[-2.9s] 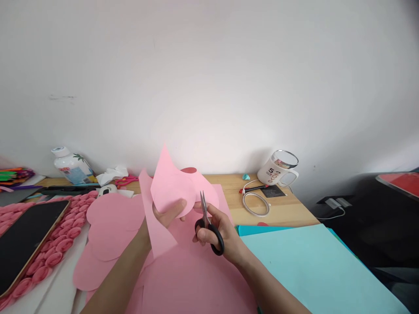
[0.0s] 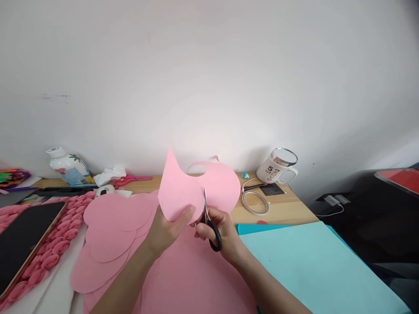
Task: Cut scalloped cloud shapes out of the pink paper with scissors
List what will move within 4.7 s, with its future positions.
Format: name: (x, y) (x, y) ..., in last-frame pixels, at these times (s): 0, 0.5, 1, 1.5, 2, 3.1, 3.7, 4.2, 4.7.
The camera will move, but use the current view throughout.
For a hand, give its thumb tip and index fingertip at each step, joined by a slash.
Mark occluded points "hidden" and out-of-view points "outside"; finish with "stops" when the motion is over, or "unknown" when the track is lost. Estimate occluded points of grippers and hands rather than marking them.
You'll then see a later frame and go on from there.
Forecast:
left hand: (197, 206)/(199, 214) (196, 207)/(194, 207) (196, 210)/(196, 212) (194, 209)/(193, 210) (192, 208)/(190, 211) (194, 210)/(189, 208) (191, 208)/(186, 208) (187, 200)/(181, 203) (194, 204)/(189, 205)

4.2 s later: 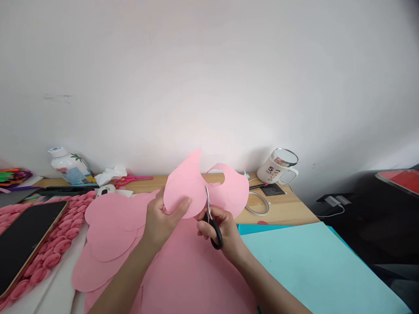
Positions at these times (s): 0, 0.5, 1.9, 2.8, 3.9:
black-handled scissors: (210, 219) (209, 221) (209, 221) (208, 219) (189, 207)
pink paper piece with curved cut edges: (204, 190) (203, 192) (200, 194) (200, 186) (175, 180)
left hand: (188, 200)/(182, 202) (195, 204)/(190, 205) (191, 206)/(190, 201) (196, 205)/(197, 201) (175, 193)/(173, 200)
right hand: (197, 224)/(201, 227) (194, 227)/(201, 227) (195, 228)/(200, 228) (191, 215)/(202, 221) (175, 211)/(183, 216)

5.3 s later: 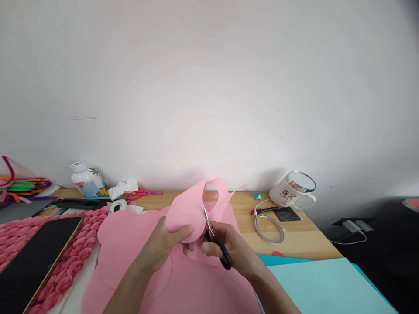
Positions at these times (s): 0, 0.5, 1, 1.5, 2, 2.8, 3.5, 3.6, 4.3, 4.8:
left hand: (195, 229)/(193, 241) (203, 228)/(202, 243) (205, 232)/(193, 252) (205, 233)/(192, 252) (204, 231)/(191, 254) (201, 230)/(190, 251) (203, 233)/(193, 249) (203, 234)/(194, 250) (200, 232)/(190, 246) (198, 231)/(190, 244)

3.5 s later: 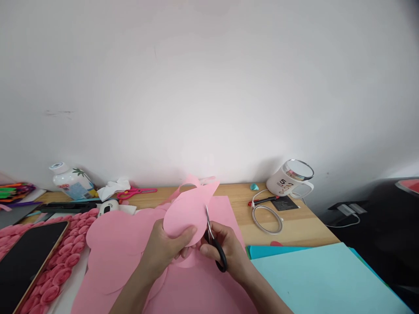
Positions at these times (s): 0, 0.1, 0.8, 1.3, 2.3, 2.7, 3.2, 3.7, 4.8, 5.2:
pink paper piece with curved cut edges: (190, 211) (190, 212) (189, 213) (189, 213) (190, 210) (192, 215) (191, 217) stops
left hand: (197, 231)/(187, 248) (197, 232)/(188, 250) (193, 231)/(183, 246) (192, 229)/(184, 244) (201, 227)/(199, 245) (198, 230)/(192, 252) (198, 230)/(190, 252) (195, 229)/(188, 251) (196, 236)/(188, 253) (194, 227)/(185, 250)
right hand: (200, 254)/(204, 246) (200, 256)/(206, 244) (199, 254)/(206, 247) (198, 253)/(207, 248) (196, 252)/(205, 249) (201, 259)/(204, 248) (198, 254)/(204, 251) (196, 254)/(205, 254) (198, 259)/(205, 248) (196, 256)/(205, 250)

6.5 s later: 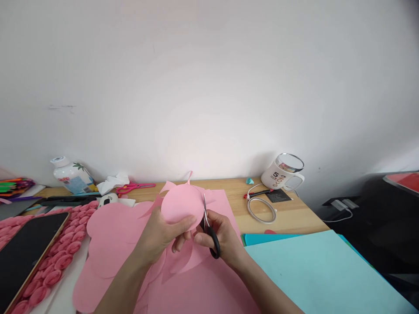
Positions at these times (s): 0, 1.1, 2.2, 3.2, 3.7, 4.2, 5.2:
pink paper piece with curved cut edges: (188, 211) (189, 217) (192, 240) stops
left hand: (195, 220)/(186, 230) (191, 217)/(184, 227) (191, 217)/(185, 234) (190, 216)/(180, 235) (190, 210)/(183, 233) (192, 216)/(186, 230) (190, 212)/(174, 231)
right hand: (194, 243)/(203, 232) (191, 236)/(202, 235) (191, 238)/(201, 229) (191, 232)/(200, 233) (192, 231)/(202, 237) stops

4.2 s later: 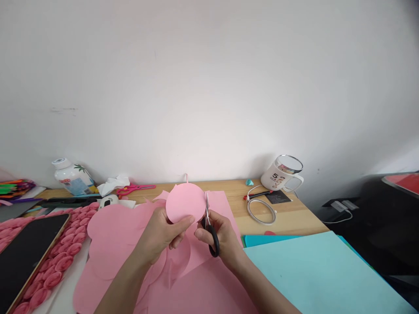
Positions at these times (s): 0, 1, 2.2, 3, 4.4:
black-handled scissors: (209, 225) (210, 224) (217, 217) (215, 217) (220, 215)
pink paper piece with curved cut edges: (192, 242) (192, 242) (192, 242) (192, 242) (187, 212)
pink paper circle: (186, 203) (186, 202) (181, 197) (111, 229) (111, 229)
left hand: (192, 218)/(186, 232) (190, 214)/(175, 232) (188, 211)/(181, 231) (152, 207)/(146, 200) (176, 204)/(167, 214)
right hand: (194, 233)/(199, 229) (193, 230)/(203, 233) (205, 213)/(209, 219) (204, 215)/(209, 212) (208, 211)/(207, 209)

